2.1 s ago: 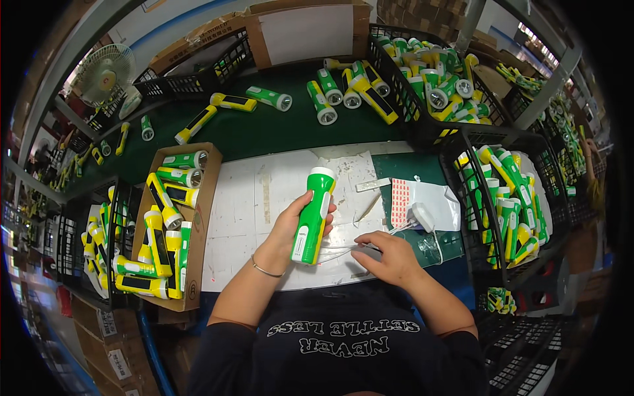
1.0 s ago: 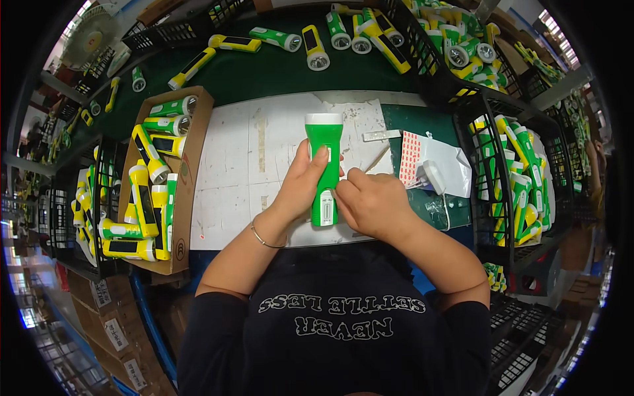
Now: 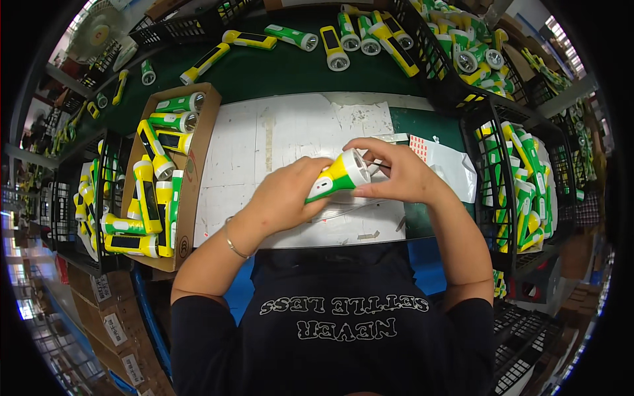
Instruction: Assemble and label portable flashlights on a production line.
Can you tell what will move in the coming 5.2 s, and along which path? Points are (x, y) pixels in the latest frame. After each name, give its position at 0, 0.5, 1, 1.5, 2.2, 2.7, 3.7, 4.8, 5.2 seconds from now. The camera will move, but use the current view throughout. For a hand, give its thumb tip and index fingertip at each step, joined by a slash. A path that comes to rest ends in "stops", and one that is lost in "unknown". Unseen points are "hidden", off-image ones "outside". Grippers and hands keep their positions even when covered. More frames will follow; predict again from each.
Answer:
green and yellow flashlight: (332, 180) (317, 173) (298, 166) (312, 167) (317, 156) (522, 126) (528, 166) stops
green and yellow flashlight: (334, 48) (334, 48) (334, 48) (334, 48) (334, 48) (334, 48) (318, 118) (329, 170) (319, 166)
white charging cable: (347, 207) (347, 207) (339, 205) (347, 202) (349, 205) (370, 200) stops
thin metal tool: (376, 163) (360, 167) (325, 181) (350, 168) (358, 168) hidden hidden hidden hidden
left hand: (324, 197)/(325, 163) (306, 214)/(303, 181) (306, 190)/(290, 161) (318, 193)/(304, 164) (318, 172)/(300, 146) (368, 118)/(362, 91) (295, 79)/(328, 93) (330, 141)/(336, 144) (316, 139)/(327, 140)
right hand: (360, 197)/(351, 149) (339, 192)/(335, 158) (321, 190)/(326, 180) (336, 171)/(336, 171) (342, 175)/(347, 178) (493, 174)/(495, 161) (539, 188)/(549, 185) (342, 200)/(351, 199) (326, 224)/(348, 221)

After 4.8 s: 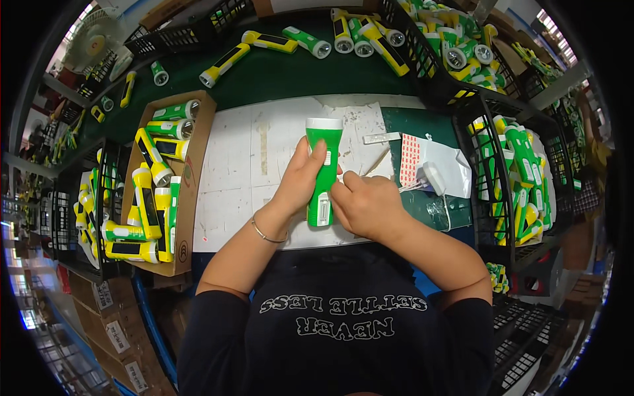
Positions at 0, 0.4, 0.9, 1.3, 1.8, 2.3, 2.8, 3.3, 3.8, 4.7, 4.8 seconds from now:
green and yellow flashlight: (322, 171) (312, 168) (334, 171) (321, 181) (291, 176) (309, 163) (315, 160) (380, 150) (524, 154) (539, 161) (540, 160)
green and yellow flashlight: (225, 64) (225, 64) (225, 64) (225, 64) (225, 64) (225, 64) (225, 64) (225, 64) (249, 60) (346, 193) (357, 198)
white charging cable: (408, 188) (408, 188) (408, 188) (408, 188) (333, 210) (342, 205) (342, 206) (358, 204) stops
thin metal tool: hidden hidden hidden (374, 163) (320, 182) (343, 164) (347, 168) hidden hidden hidden hidden
left hand: (321, 143)/(328, 145) (308, 142)/(319, 142) (338, 191)/(330, 155) (291, 213)/(292, 186) (304, 193)/(291, 163) (316, 187)/(302, 151) (314, 180)/(303, 144) (321, 130)/(329, 106) (239, 85)/(224, 71) (323, 149)/(353, 164) (331, 160)/(358, 171)
right hand: (336, 200)/(344, 198) (321, 224)/(342, 220) (349, 176)/(347, 140) (360, 192)/(348, 147) (316, 187)/(320, 182) (330, 170)/(334, 176) (332, 170)/(335, 175) (376, 201)/(376, 171) (522, 185)/(536, 185) (529, 176)/(545, 183) (535, 166)/(549, 171)

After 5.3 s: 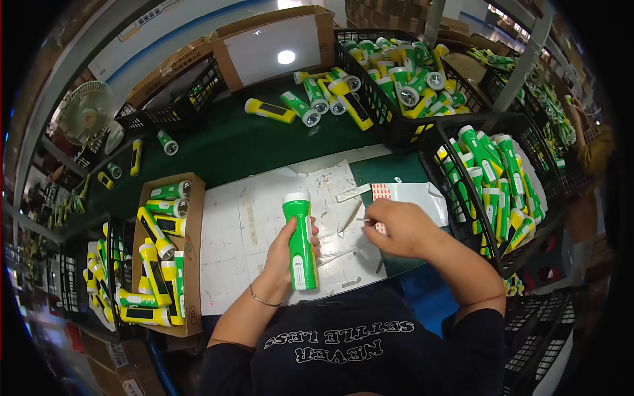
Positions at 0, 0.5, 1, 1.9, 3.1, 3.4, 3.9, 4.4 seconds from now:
green and yellow flashlight: (300, 242) (299, 234) (313, 240) (314, 267) (293, 238) (294, 249) (298, 245) (272, 246)
white charging cable: (339, 254) (339, 254) (339, 254) (339, 254) (339, 254) (339, 254) (339, 254) (325, 262)
thin metal tool: (367, 221) (320, 248) hidden hidden hidden hidden hidden hidden
left hand: (293, 220)/(311, 221) (291, 213)/(308, 214) (295, 214)/(317, 210) (302, 220)/(320, 215) (280, 213)/(299, 214) (306, 235)/(302, 223) (273, 273)/(271, 253) (284, 255)/(274, 235)
right hand: (369, 230)/(373, 223) (323, 253)/(328, 249) (316, 276)/(311, 272) (309, 299)/(310, 302) (309, 284)/(322, 275) (325, 230)/(345, 231) (336, 248)/(326, 209) (299, 258)/(301, 248)

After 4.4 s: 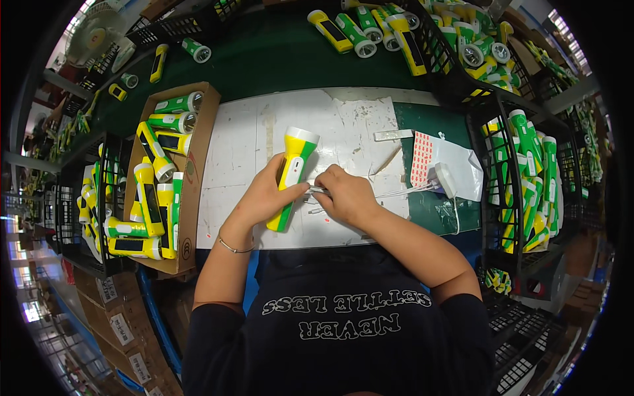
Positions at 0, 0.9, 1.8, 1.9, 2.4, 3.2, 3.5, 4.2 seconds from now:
green and yellow flashlight: (291, 178) (321, 159) (297, 156) (335, 150) (532, 175) (526, 142) stops
green and yellow flashlight: (408, 45) (408, 45) (408, 45) (408, 45) (408, 45) (376, 100) (342, 130) (323, 152)
white charging cable: (342, 205) (351, 207) (351, 211) (422, 192) stops
thin metal tool: hidden (358, 163) (363, 179) hidden hidden hidden (487, 198) hidden
left hand: (305, 191)/(295, 165) (324, 181)/(309, 143) (314, 156)/(304, 136) (337, 150)/(346, 130) (392, 70)/(375, 69) (359, 80)/(378, 94) (328, 107)/(346, 122) (313, 130)/(330, 137)
right hand: (318, 197)/(322, 185) (339, 173)/(342, 179) (340, 192)/(347, 180) (341, 202)/(349, 178) (527, 200)/(536, 206) (545, 198)/(552, 192) (481, 206)/(488, 192) (338, 185)/(347, 182)

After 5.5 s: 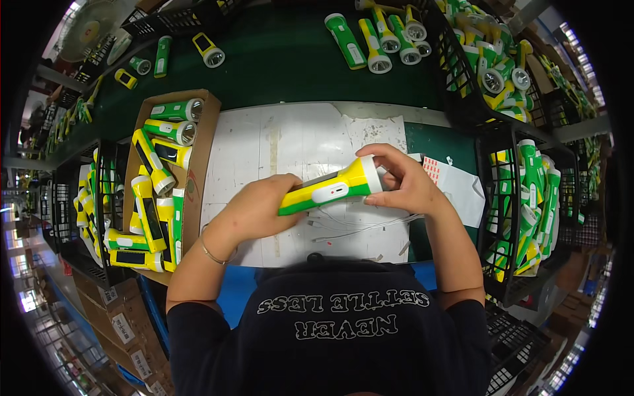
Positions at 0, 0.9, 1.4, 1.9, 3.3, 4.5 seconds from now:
green and yellow flashlight: (330, 188) (337, 171) (335, 175) (334, 176) (552, 187) (570, 196)
green and yellow flashlight: (373, 46) (373, 46) (373, 46) (373, 46) (373, 46) (345, 182)
white charging cable: (362, 228) (357, 213) (356, 216) (358, 216) stops
left hand: (299, 215)/(299, 188) (329, 204)/(321, 157) (323, 197)/(318, 154) (326, 197)/(318, 155) outside (357, 163)/(370, 142)
right hand: (366, 207)/(357, 154) (352, 180)/(350, 181) (352, 181)/(352, 180) (350, 177)/(352, 178) (541, 203)/(548, 215) (403, 170)/(382, 118)

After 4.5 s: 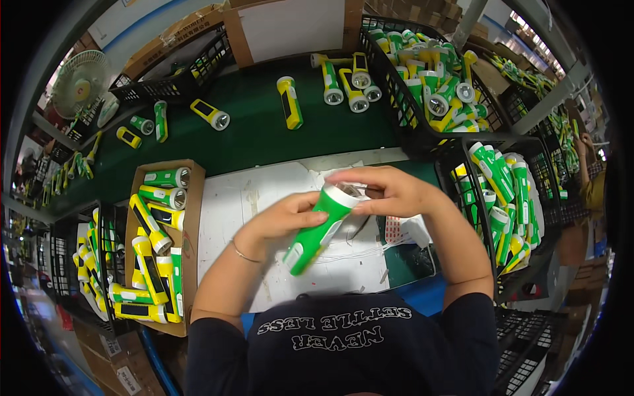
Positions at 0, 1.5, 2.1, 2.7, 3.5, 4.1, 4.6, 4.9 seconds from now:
green and yellow flashlight: (320, 229) (303, 221) (299, 229) (309, 235) (300, 223) (306, 216) (310, 214) (285, 195)
white charging cable: (359, 230) (359, 230) (359, 230) (359, 230) (332, 255) (333, 257) (335, 256) (328, 256)
left hand: (321, 211)/(333, 192) (297, 208)/(300, 198) (305, 221)/(303, 207) (284, 266)/(282, 242) (309, 246)/(294, 211) (307, 242)/(290, 206) (310, 238)/(295, 204) (294, 218)/(271, 190)
right hand: (358, 209)/(333, 171) (323, 267)/(332, 265) (327, 223)/(349, 224) (339, 247)/(326, 206) (318, 231)/(322, 233) (320, 229)/(325, 233) (321, 223)/(327, 227) (323, 237)/(328, 238)

